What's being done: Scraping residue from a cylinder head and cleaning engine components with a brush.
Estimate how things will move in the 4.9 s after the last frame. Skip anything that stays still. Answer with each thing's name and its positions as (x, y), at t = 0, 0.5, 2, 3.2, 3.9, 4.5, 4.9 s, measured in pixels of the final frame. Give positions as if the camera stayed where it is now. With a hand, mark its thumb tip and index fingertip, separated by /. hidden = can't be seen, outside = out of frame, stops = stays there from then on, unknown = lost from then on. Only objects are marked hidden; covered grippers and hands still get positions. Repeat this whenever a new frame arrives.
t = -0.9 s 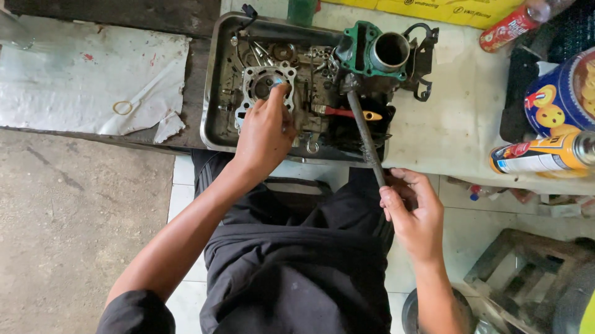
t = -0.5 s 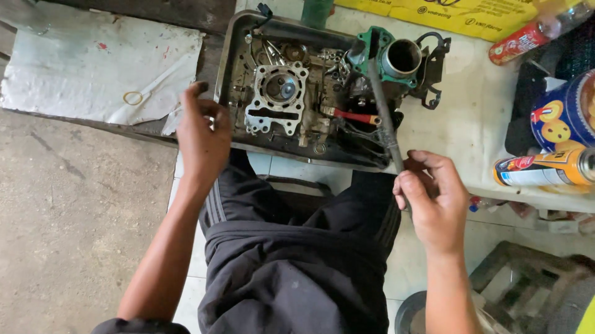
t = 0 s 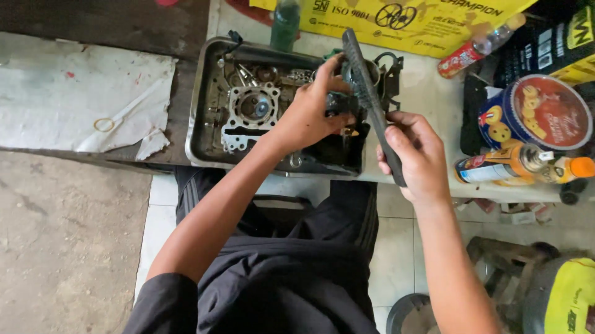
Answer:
black wire brush: (374, 108) (369, 102) (372, 158) (339, 164) (315, 156) (285, 166) (294, 153)
silver cylinder head: (255, 118) (255, 118) (259, 112) (279, 115) (254, 114) (255, 109) (254, 105)
left hand: (345, 124)/(338, 55) (350, 108)/(324, 66) (252, 133)/(268, 119) (254, 112)/(268, 77) (248, 99)/(232, 72) (250, 107)/(230, 74) (244, 99)/(227, 79)
right hand: (391, 133)/(390, 118) (387, 121)/(381, 112) (383, 177)/(381, 166) (342, 185)/(343, 170) (317, 176)/(319, 161) (284, 189)/(287, 172) (288, 178)/(294, 159)

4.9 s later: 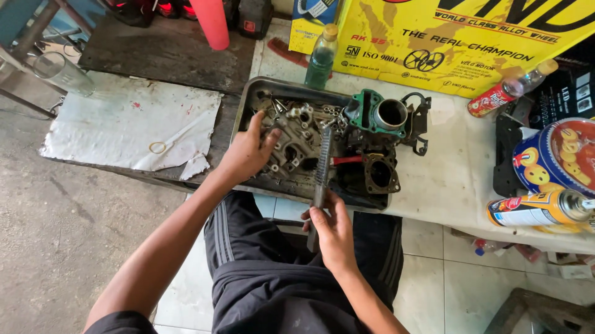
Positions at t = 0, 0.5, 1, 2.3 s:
black wire brush: (321, 186) (292, 146) (284, 136) (327, 178)
silver cylinder head: (288, 141) (276, 139) (275, 138) (280, 139)
left hand: (278, 135)/(264, 116) (256, 121)/(253, 112) (254, 123)/(244, 115) (257, 126)/(237, 114)
right hand: (313, 210)/(320, 191) (289, 171)/(296, 153) (295, 155)/(292, 138) (342, 203)/(339, 181)

